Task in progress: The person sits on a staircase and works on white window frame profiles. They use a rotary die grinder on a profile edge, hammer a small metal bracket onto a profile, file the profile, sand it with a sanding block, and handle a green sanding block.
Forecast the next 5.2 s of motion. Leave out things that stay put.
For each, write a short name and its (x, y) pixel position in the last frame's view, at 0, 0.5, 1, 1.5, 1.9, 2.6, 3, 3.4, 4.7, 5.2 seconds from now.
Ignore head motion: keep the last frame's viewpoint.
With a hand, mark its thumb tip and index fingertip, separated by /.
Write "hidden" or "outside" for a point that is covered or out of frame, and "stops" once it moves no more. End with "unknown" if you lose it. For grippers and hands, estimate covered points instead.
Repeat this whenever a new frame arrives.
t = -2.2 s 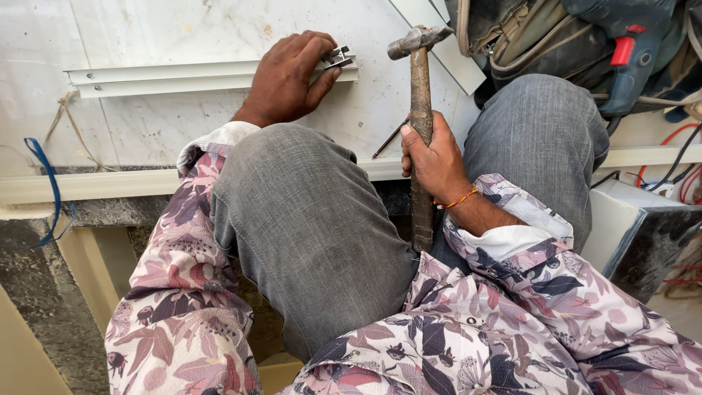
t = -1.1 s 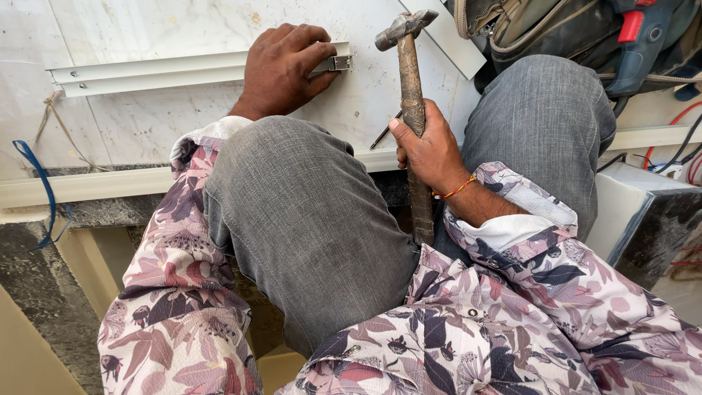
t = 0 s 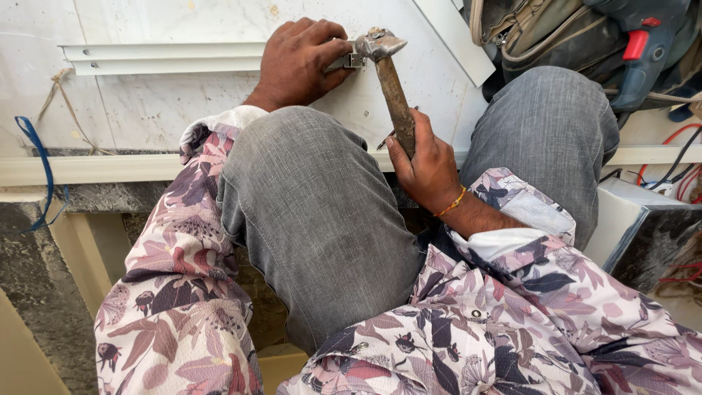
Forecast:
white window frame profile: (213, 57) (213, 57) (213, 57) (213, 57) (230, 60) (270, 90) (264, 89) (251, 91) (223, 83) (215, 82)
hammer with wooden handle: (401, 115) (421, 88) (386, 15) (405, 15) stops
small metal bracket: (353, 61) (356, 59) (330, 7) (347, 2) stops
blue electric drill with red trigger: (647, 27) (647, 27) (647, 27) (647, 27) outside (593, 164) (543, 148) (486, 142) (367, 124) (383, 129)
thin silver drill bit: hidden hidden hidden hidden hidden (418, 120) (415, 103) (391, 103) (368, 93) (373, 95)
left hand: (357, 65)/(352, 47) (359, 65)/(352, 45) (332, 9)/outside (357, 53)/outside (300, 75)/(283, 29) (332, 116)/(307, 77) (318, 85)/(303, 66) (311, 77)/(297, 56) (280, 54)/(255, 19) (277, 61)/(256, 29)
right hand: (386, 134)/(405, 100) (392, 98)/(411, 54) (361, 22)/outside outside outside/(680, 20) (620, 210)/(625, 171) (593, 193)/(600, 127) (560, 187)/(559, 120) (535, 168)/(494, 76) (563, 168)/(491, 79)

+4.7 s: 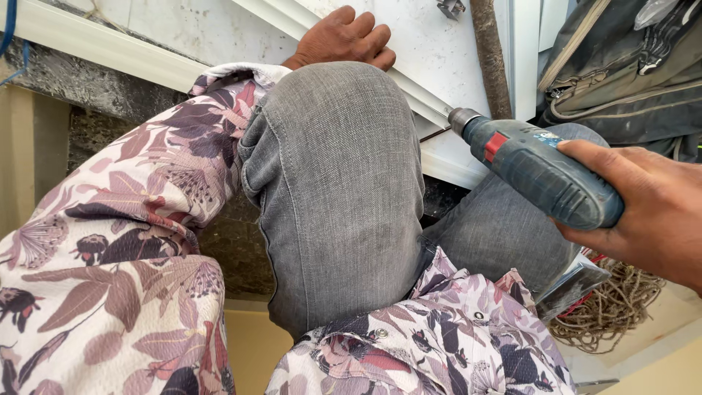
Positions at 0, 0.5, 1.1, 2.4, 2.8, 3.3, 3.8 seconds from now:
white window frame profile: (335, 43) (323, 38) (325, 41) (329, 58) (327, 56) (335, 53) (329, 26)
blue electric drill with red trigger: (540, 170) (532, 170) (533, 169) (544, 178) (539, 173) (529, 184) (512, 168)
thin silver drill bit: (448, 108) (446, 109) (444, 108) (441, 122) (437, 119) (435, 124) hidden
left hand: (429, 54)/(433, 16) (421, 57)/(427, 24) (417, 62)/(422, 29) (429, 57)/(429, 31) (417, 53)/(416, 30) (424, 61)/(410, 33) (401, 56)/(399, 25)
right hand: (563, 222)/(565, 144) (576, 227)/(556, 143) (574, 226)/(547, 142) (588, 232)/(567, 150) (579, 229)/(563, 147) (574, 234)/(541, 157) (575, 228)/(513, 161)

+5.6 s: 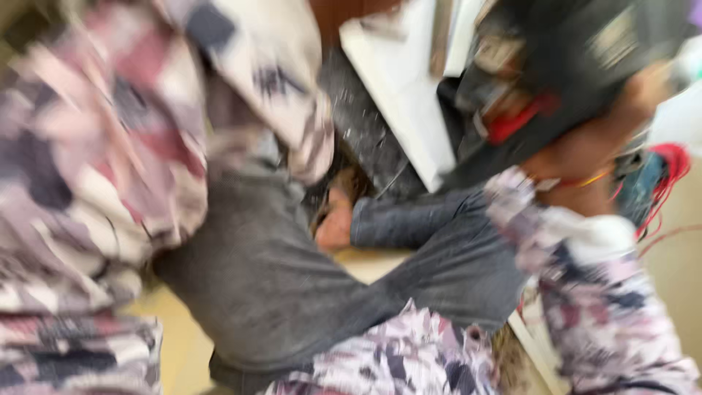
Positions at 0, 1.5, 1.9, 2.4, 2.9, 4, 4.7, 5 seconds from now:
blue electric drill with red trigger: (559, 71) (440, 140) (423, 148) (430, 138) (427, 135) (433, 138) (529, 125) (529, 122)
thin silver drill bit: hidden (457, 36) (457, 40) (464, 28) (460, 21) hidden hidden (406, 64)
right hand: (650, 84)/(546, 49) (403, 182)/(388, 175) (396, 184)/(387, 179) (397, 183)/(391, 176) (395, 176)/(391, 168) (398, 174)/(391, 160) (514, 176)/(483, 157) (526, 164)/(484, 155)

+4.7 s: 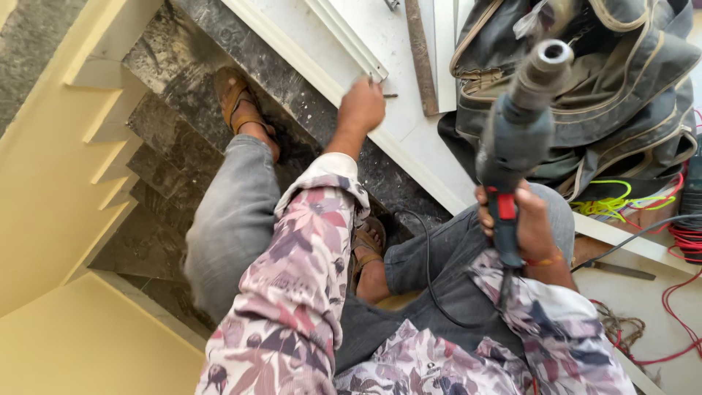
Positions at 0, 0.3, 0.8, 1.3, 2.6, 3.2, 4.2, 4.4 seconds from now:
blue electric drill with red trigger: (516, 137) (523, 134) (498, 134) (511, 127) (424, 202) (415, 190) (414, 205) (413, 204)
long dark screwdriver bit: (382, 95) (382, 95) (390, 90) (445, 58) (344, 84) (401, 102) (388, 109) (387, 111)
left hand: (381, 73)/(379, 76) (404, 98)/(402, 101) (391, 80)/(391, 76) (446, 61)/(438, 54) (352, 90)/(386, 92) (404, 121)/(433, 106) (401, 125)/(421, 122) (397, 126)/(422, 126)
right hand: (514, 189)/(482, 178) (531, 175)/(489, 175) (516, 170)/(483, 169) (522, 169)/(483, 171) (418, 256)/(412, 230) (416, 240)/(412, 213) (417, 247)/(406, 213) (417, 246)/(406, 211)

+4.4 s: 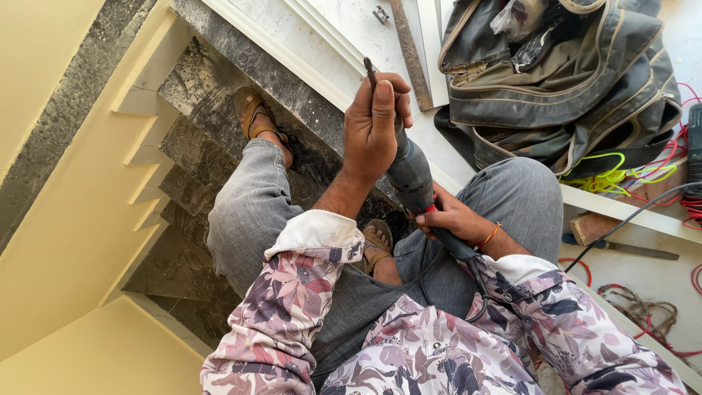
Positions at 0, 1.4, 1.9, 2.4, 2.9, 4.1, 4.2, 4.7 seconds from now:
blue electric drill with red trigger: (409, 173) (409, 172) (408, 177) (408, 176) (412, 174) (412, 161) stops
long dark screwdriver bit: (372, 79) (381, 64) (392, 68) (385, 67) (386, 62) (378, 48) (387, 51) (383, 51)
left hand: (381, 89)/(405, 92) (386, 80)/(407, 88) (391, 84)/(411, 88) (385, 88)/(410, 86) (392, 85)/(409, 87) (424, 105)/(413, 104) stops
right hand: (419, 220)/(408, 191) (420, 219)/(412, 195) (423, 224)/(412, 203) (427, 225)/(411, 205) (423, 221)/(411, 200) (424, 212)/(414, 180) (425, 213)/(414, 179) (436, 193)/(416, 179)

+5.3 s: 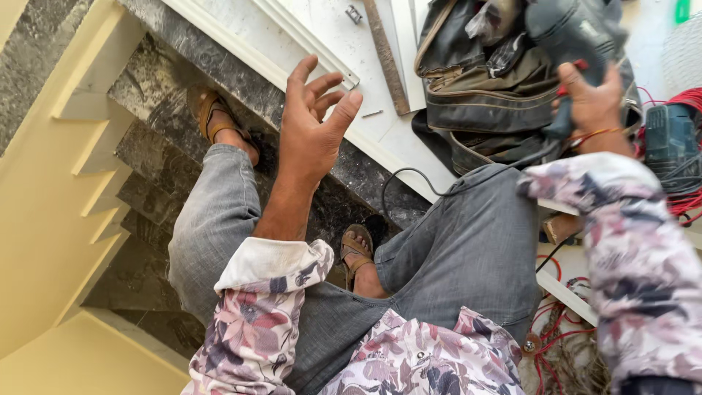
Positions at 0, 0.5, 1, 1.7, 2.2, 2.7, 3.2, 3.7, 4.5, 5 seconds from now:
white window frame profile: (302, 35) (302, 35) (292, 24) (343, 74) (201, 23) (324, 119) (428, 214) (439, 227) (447, 239) (443, 230)
hammer with wooden handle: (385, 52) (385, 52) (385, 52) (385, 52) (388, 58) (437, 68) (616, 176) (572, 235) (645, 193) (593, 200)
blue electric drill with red trigger: (570, 38) (528, 72) stops
long dark screwdriver bit: (412, 30) (446, 7) (446, 7) (446, 7) (446, 7) hidden hidden hidden hidden hidden
left hand: (357, 99)/(313, 58) (178, 107)/(155, 67) (231, 96)/(197, 55) (372, 132)/(357, 104) (289, 90)/(248, 56) (382, 134)/(373, 116) (465, 193)/(457, 180) (476, 212)/(472, 194) (494, 223)/(484, 211) (487, 210)/(478, 195)
right hand: (557, 58)/(582, 46) (441, 85)/(468, 45) (330, 68)/(345, 54) (433, 70)/(416, 77) (374, 80)/(391, 42) (418, 92)/(419, 73) (643, 163)/(638, 146) (521, 236)/(536, 205) (495, 214)/(547, 202) (488, 196)/(535, 192)

